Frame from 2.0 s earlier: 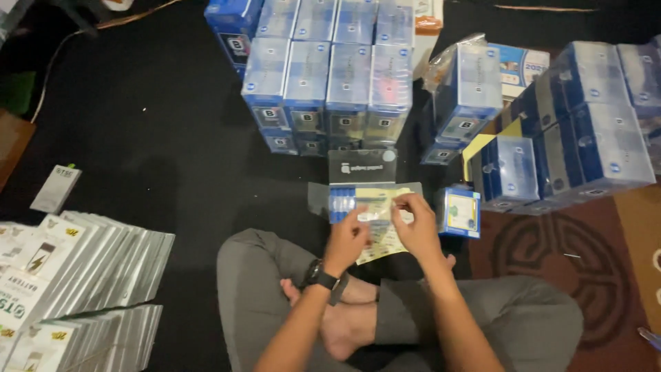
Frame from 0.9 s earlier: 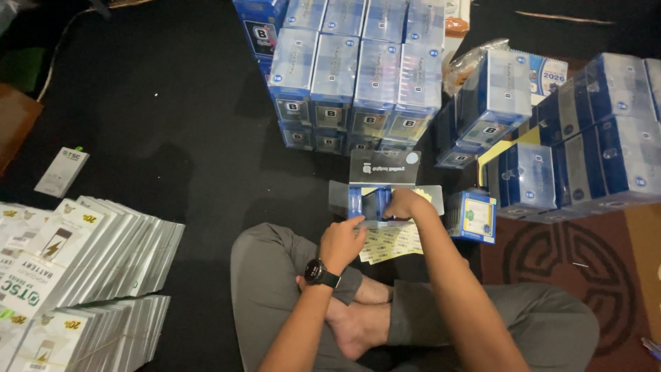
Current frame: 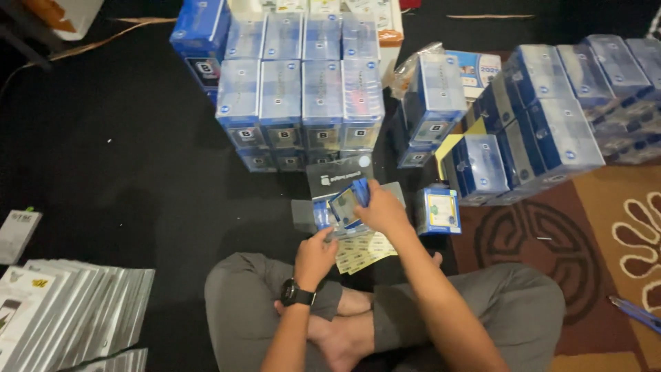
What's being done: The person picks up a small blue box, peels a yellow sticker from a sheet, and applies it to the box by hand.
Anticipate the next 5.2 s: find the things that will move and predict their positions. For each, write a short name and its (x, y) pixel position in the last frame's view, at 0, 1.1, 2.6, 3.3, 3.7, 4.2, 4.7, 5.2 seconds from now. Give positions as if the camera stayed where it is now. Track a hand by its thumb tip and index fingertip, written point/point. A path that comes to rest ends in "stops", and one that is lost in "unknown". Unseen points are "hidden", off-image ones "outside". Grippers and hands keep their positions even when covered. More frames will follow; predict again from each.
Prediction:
bunch of small blue boxes: (349, 202) (441, 205) (443, 205) (437, 206) (437, 206) (437, 206) hidden hidden
stack of small blue boxes: (322, 213) (322, 213) (322, 213) (320, 211) (324, 212) (330, 208) (410, 204) (439, 218)
left hand: (334, 243)/(333, 233) (441, 218)/(417, 200) (424, 221)/(408, 208) (317, 224)/(317, 211) (314, 226)/(318, 210) (315, 225)/(318, 209) (329, 222)/(328, 213) (439, 214)/(425, 203)
right hand: (355, 209)/(366, 187) (451, 206)/(454, 193) (467, 198)/(471, 194) (320, 228)/(336, 209) (314, 229)/(337, 211) (327, 223)/(341, 213) (427, 206)/(423, 195) (442, 204)/(449, 198)

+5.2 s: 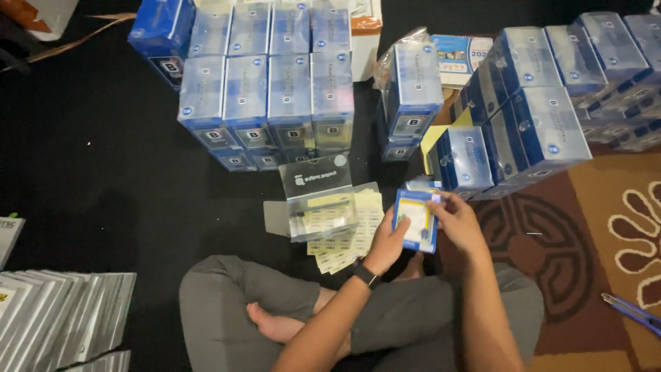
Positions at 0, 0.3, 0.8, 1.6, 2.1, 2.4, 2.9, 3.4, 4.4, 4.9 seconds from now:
stack of small blue boxes: (416, 219) (431, 202) stops
left hand: (415, 216)/(403, 203) (428, 206)/(408, 194) (425, 206)/(404, 197) (421, 196)/(401, 185) (416, 189)/(406, 174) (414, 185)/(406, 174) (416, 187)/(402, 179) (421, 184)/(400, 193) (415, 174)/(412, 185) (415, 177)/(415, 192)
right hand: (422, 203)/(431, 196) (432, 195)/(446, 180) (425, 193)/(439, 183) (414, 186)/(435, 182) (419, 189)/(436, 177) (420, 187)/(435, 174) (417, 186)/(431, 180) (430, 173)/(432, 191) (458, 168)/(439, 190) (449, 173)/(433, 189)

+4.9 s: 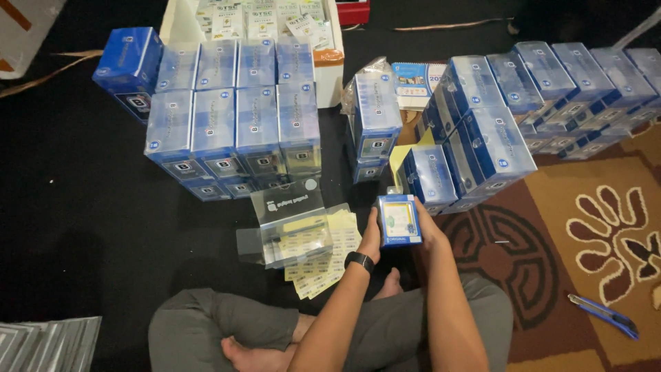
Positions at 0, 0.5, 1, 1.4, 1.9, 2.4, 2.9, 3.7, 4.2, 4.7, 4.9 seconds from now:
clear plastic carton with open flaps: (294, 234) (294, 234) (294, 234) (294, 234) (294, 234) (294, 234) (294, 234) (294, 234) (294, 229) (256, 223) (222, 230)
left hand: (383, 197)/(386, 211) (387, 200)/(389, 211) (381, 194)/(391, 206) (381, 200)/(394, 207) (382, 199)/(397, 208) (383, 197)/(395, 207) (383, 196)/(393, 206) (279, 272)/(284, 274) (271, 260)/(255, 250) (219, 247)/(224, 246) (182, 246)/(186, 244)
right hand: (417, 191)/(404, 207) (415, 190)/(399, 209) (412, 187)/(400, 205) (412, 186)/(400, 204) (411, 187)/(400, 204) (411, 186)/(400, 204) (414, 185)/(403, 205) (374, 230)/(373, 231) (331, 245)/(341, 223) (327, 259)/(321, 244) (330, 274)/(339, 267)

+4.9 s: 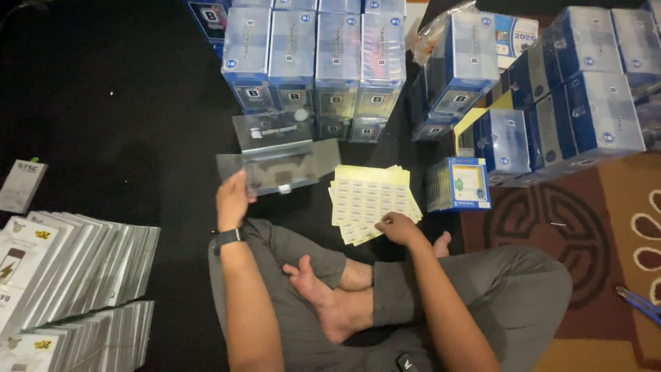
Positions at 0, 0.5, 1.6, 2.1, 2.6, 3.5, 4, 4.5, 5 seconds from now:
clear plastic carton with open flaps: (279, 165) (251, 158) stops
left hand: (243, 174)/(244, 174) (213, 180)/(190, 183) (346, 223)/(343, 215) (350, 227)/(344, 218) (350, 229)/(344, 216) (351, 226)/(349, 215) (346, 222)/(345, 212) stops
right hand: (375, 226)/(383, 222) (379, 222)/(386, 216) (401, 194)/(400, 189) (394, 198)/(399, 186) (386, 214)/(383, 207) (390, 209)/(388, 205) (428, 198)/(428, 193) (442, 199)/(485, 179) (444, 198)/(485, 177)

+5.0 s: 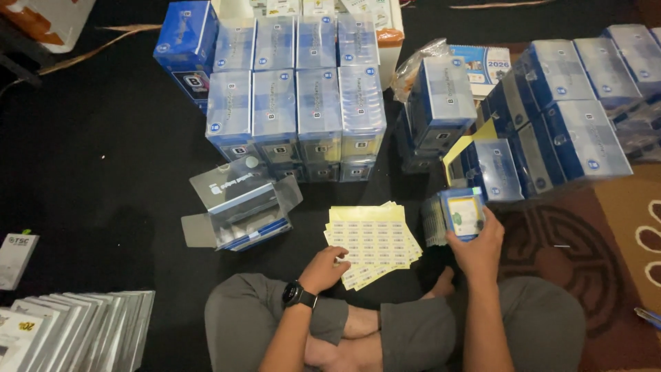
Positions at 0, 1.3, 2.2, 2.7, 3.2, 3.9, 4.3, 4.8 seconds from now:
small blue box: (463, 214) (347, 245) (347, 244) (346, 243) (348, 243) (355, 249) stops
small sticker: hidden hidden hidden hidden (394, 224) (359, 245) stops
left hand: (349, 264)/(347, 254) (348, 248)/(344, 242) (349, 247)/(343, 240) (352, 245)/(340, 238) (349, 247)/(345, 238) (351, 253)/(353, 242) stops
right hand: (447, 235)/(486, 210) (408, 222)/(409, 219) (407, 223)/(407, 220) (405, 226)/(408, 223) (401, 230)/(405, 231) (367, 240)/(377, 237) (362, 243)/(374, 241) (358, 247)/(374, 242)

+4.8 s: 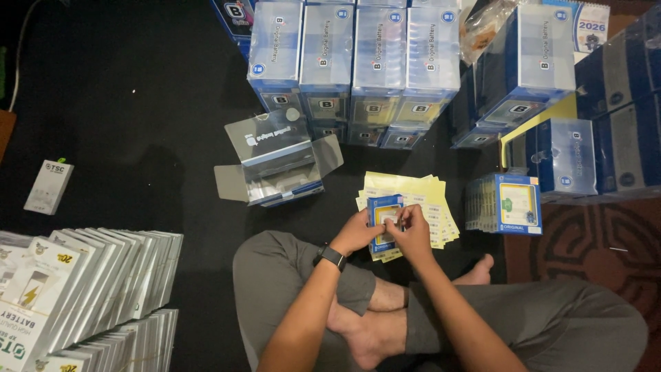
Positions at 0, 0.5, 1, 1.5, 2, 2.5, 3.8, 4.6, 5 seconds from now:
small blue box: (385, 223) (387, 221) (384, 224) (384, 228) (363, 214) (341, 208) (335, 212) stops
small blue box: (517, 204) (517, 204) (517, 204) (517, 204) (517, 204) (517, 204) (516, 195) (383, 210) (379, 208)
left hand: (386, 230)/(387, 217) (385, 228)/(386, 213) (391, 225)/(386, 220) (394, 229)/(386, 222) (362, 214)/(351, 197) (335, 199)/(321, 186) (344, 205)/(335, 194) (374, 214)/(377, 197) (368, 213)/(371, 194)
right hand: (389, 221)/(407, 219) (391, 212)/(411, 196) (396, 214)/(403, 201) (397, 217)/(402, 204) (389, 231)/(387, 210) (386, 250)/(394, 218) (489, 214)/(543, 192) (400, 213)/(416, 197) (427, 199)/(429, 193)

